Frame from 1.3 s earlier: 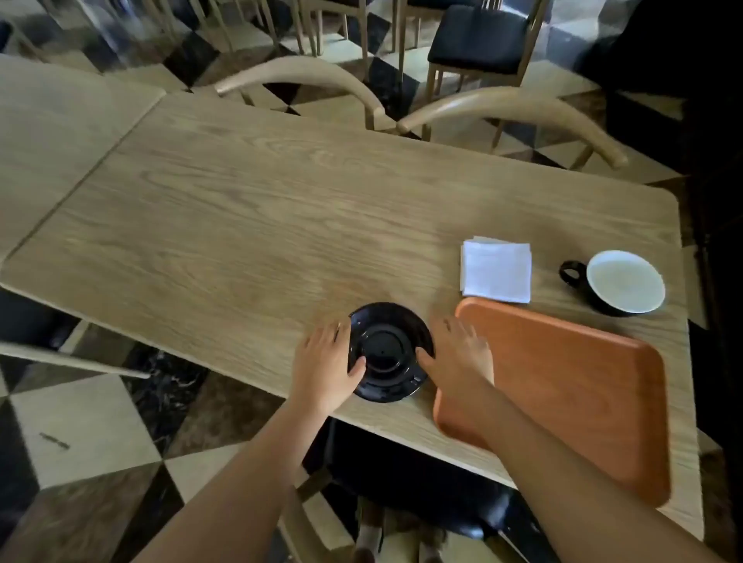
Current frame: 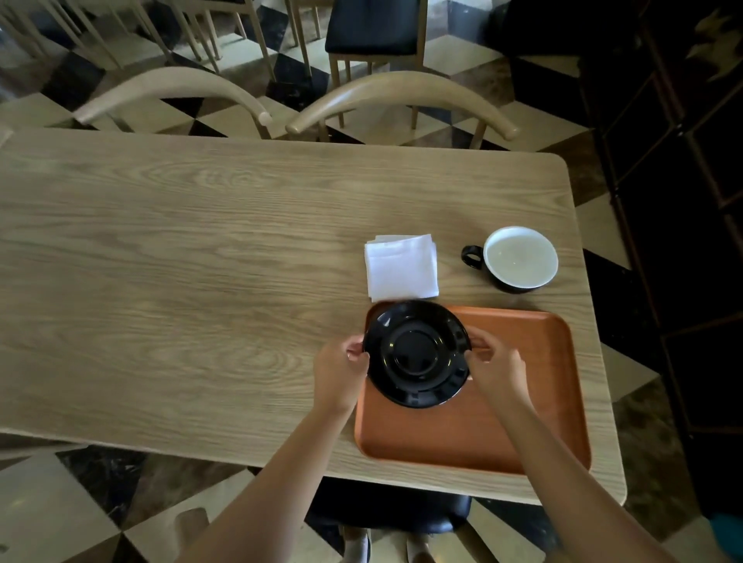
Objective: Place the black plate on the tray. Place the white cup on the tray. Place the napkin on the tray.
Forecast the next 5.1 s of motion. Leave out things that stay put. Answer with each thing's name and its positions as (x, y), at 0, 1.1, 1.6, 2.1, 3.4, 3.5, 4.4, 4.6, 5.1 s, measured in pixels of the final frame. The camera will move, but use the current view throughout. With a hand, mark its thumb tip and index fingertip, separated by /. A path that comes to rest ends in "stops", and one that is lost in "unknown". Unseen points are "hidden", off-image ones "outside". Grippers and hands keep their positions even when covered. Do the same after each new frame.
black cup with white inside: (519, 260) (519, 260) (517, 260) (532, 292) (555, 329) stops
white folded napkin: (402, 267) (402, 267) (402, 267) (402, 267) (402, 267) (402, 267) (401, 266) (406, 264) (460, 287)
left hand: (362, 354)/(370, 337) (444, 284)/(446, 255) (501, 285)/(492, 261) (514, 329)/(502, 304) (452, 303)/(444, 279) (420, 289)/(412, 270) (380, 265)/(377, 265) (384, 261)/(388, 260) (422, 279)/(431, 270)
right hand: (467, 353)/(459, 328) (541, 286)/(545, 256) (536, 309)/(537, 288) (557, 332)/(561, 316) (508, 290)/(496, 274) (458, 291)/(450, 267) (431, 283)/(405, 261) (422, 276)/(410, 258) (495, 288)/(502, 263)

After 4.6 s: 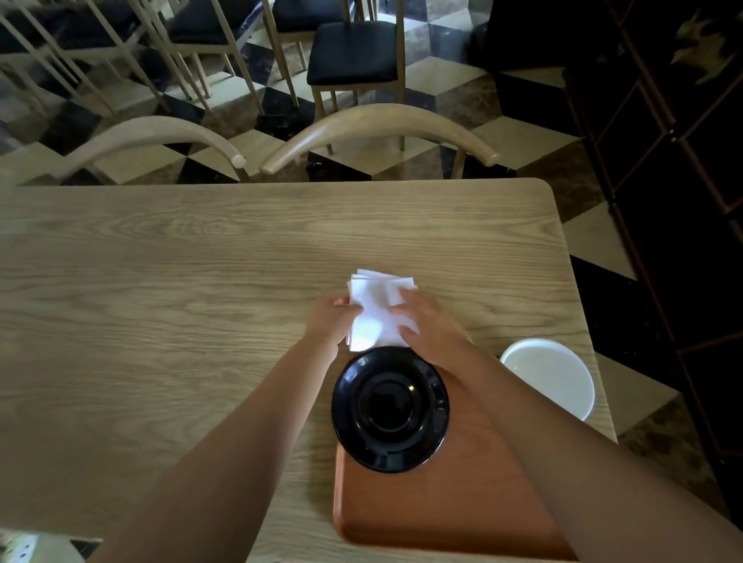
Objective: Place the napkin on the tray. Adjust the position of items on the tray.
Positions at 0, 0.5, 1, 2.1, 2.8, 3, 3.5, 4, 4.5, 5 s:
black saucer plate: (390, 409) (390, 409) (390, 409) (390, 409) (390, 409) (390, 408) (388, 441) stops
black cup with white inside: (546, 381) (546, 381) (546, 381) (546, 381) (546, 381) (546, 381) (546, 381) (546, 381) (541, 380) (516, 385)
white folded napkin: (382, 311) (431, 352) (524, 524) (532, 496) (541, 507) stops
left hand: (357, 309)/(360, 310) (387, 344)/(394, 335) (485, 537)/(494, 513) (505, 537)/(511, 496) (400, 513)/(384, 448) (390, 514)/(378, 452) (383, 560)/(374, 498) (427, 499)/(411, 445) (514, 399)/(498, 356) (478, 389)/(481, 358)
right hand: (401, 323)/(387, 303) (471, 348)/(475, 321) (562, 538)/(547, 502) (562, 538)/(556, 496) (440, 492)/(430, 444) (437, 494)/(426, 454) (433, 528)/(428, 492) (478, 474)/(473, 439) (575, 400)/(584, 355) (578, 396)/(556, 355)

